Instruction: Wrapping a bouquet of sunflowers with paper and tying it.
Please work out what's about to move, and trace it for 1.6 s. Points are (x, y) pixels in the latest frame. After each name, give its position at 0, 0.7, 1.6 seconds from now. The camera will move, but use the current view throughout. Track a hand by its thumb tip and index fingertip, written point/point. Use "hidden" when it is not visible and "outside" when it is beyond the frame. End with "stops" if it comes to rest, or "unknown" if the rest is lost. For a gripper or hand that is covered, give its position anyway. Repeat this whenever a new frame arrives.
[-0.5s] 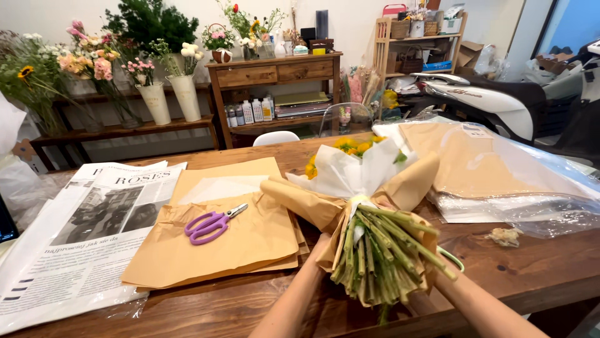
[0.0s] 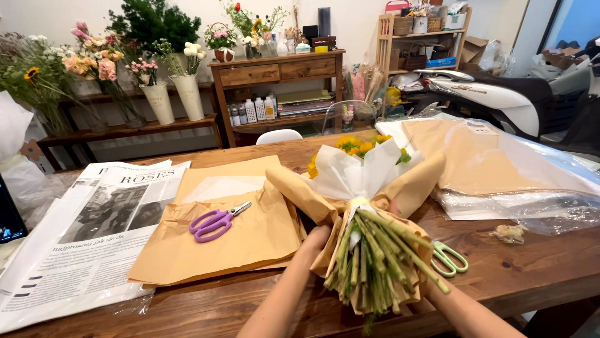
sunflower bouquet wrapped in brown and white paper: (359, 208) (350, 209) (349, 224)
left hand: (334, 221)/(331, 226) (331, 217)/(327, 225) (354, 224)/(332, 229)
right hand: (374, 270)/(365, 246) (355, 244)/(352, 228) (394, 237)/(404, 245)

